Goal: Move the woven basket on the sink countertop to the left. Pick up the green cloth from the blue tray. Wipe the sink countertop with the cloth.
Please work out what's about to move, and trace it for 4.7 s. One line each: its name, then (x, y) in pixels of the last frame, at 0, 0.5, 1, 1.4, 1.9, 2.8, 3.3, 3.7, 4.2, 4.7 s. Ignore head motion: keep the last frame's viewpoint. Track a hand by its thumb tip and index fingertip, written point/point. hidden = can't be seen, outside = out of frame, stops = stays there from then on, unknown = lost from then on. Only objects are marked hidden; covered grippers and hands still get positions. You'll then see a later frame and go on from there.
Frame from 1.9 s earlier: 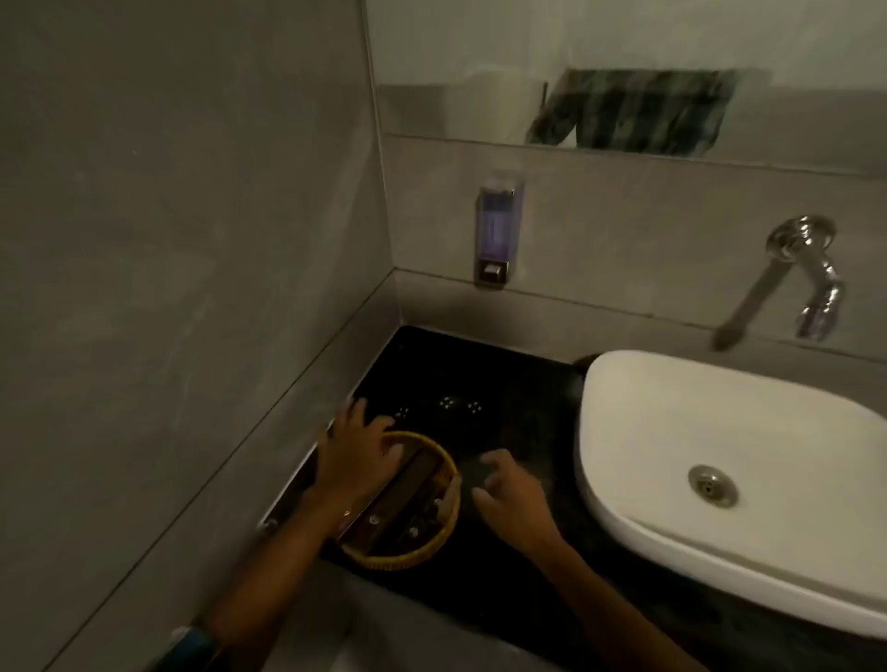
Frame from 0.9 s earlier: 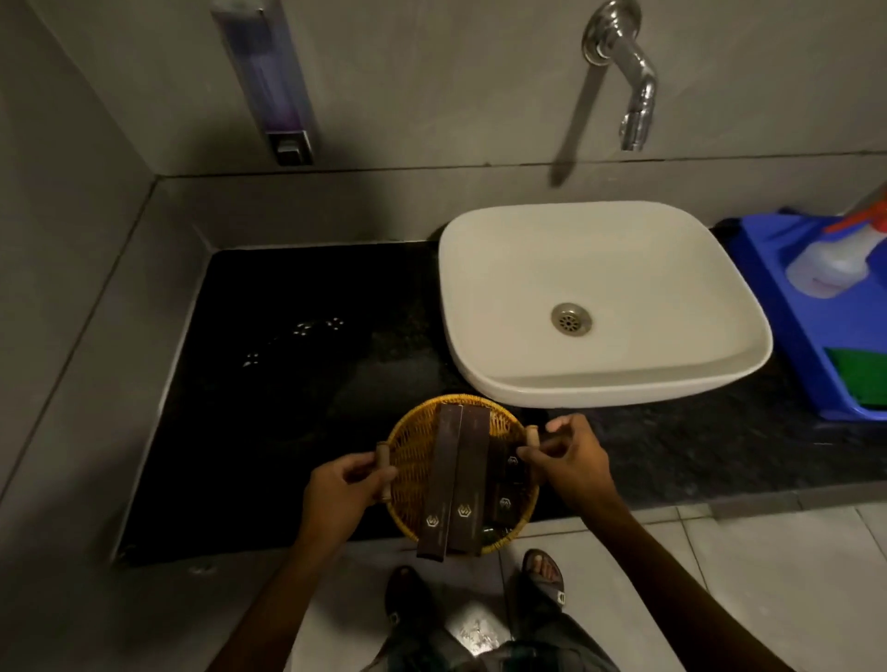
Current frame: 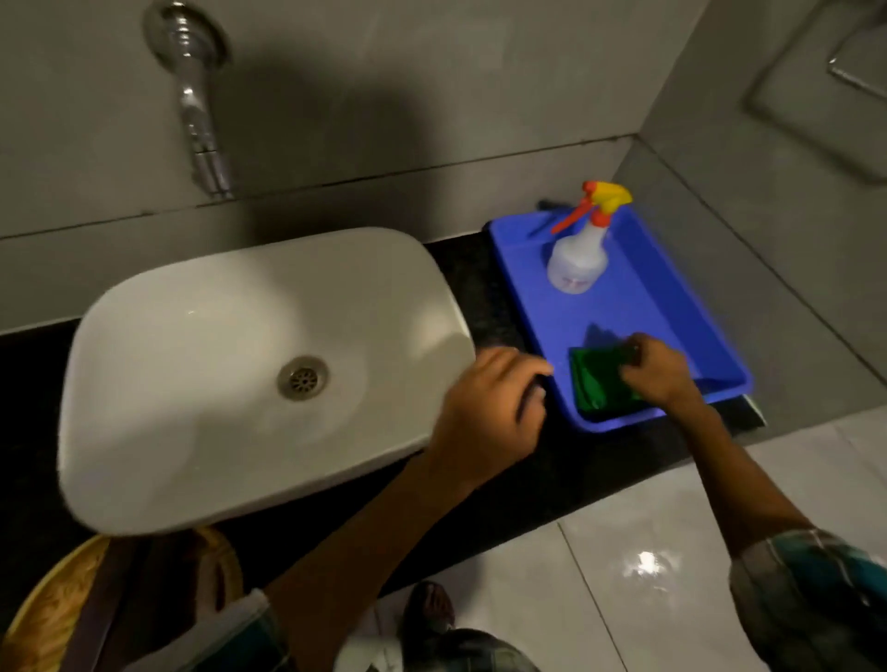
green cloth: (608, 378) (567, 369) (577, 362) (41, 571) outside outside outside outside outside outside
left hand: (561, 409)/(568, 390) (574, 406)/(551, 379) (548, 378)/(524, 348) (4, 616)/(8, 550) outside outside outside outside outside outside
right hand: (618, 370)/(625, 356) (569, 364)/(589, 355) (585, 342)/(564, 331) (97, 514)/(102, 497) outside outside/(20, 461) outside/(21, 462) outside/(24, 460) outside/(24, 459) outside

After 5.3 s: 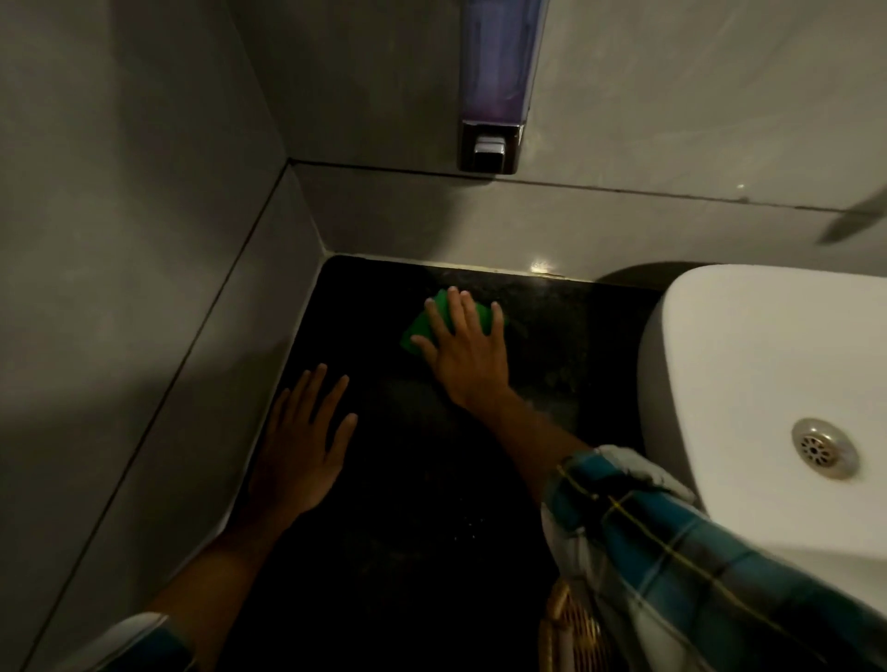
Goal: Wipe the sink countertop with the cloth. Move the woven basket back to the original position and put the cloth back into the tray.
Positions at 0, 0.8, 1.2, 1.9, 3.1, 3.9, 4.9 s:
round woven basket with brown boxes: (610, 637) (610, 637) (610, 637) (610, 637) (444, 583) (409, 644) hidden
green cloth: (450, 328) (392, 516) (445, 570) (482, 373) (517, 394) (486, 411) outside
left hand: (349, 415)/(341, 377) (347, 414)/(340, 377) (342, 418)/(338, 378) (345, 413)/(340, 377) (339, 542)/(322, 501) (346, 614)/(335, 566) outside
right hand: (422, 342)/(437, 308) (342, 542)/(365, 478) (400, 595)/(427, 529) (462, 401)/(454, 353) (528, 572)/(537, 559) (508, 418)/(501, 380) outside

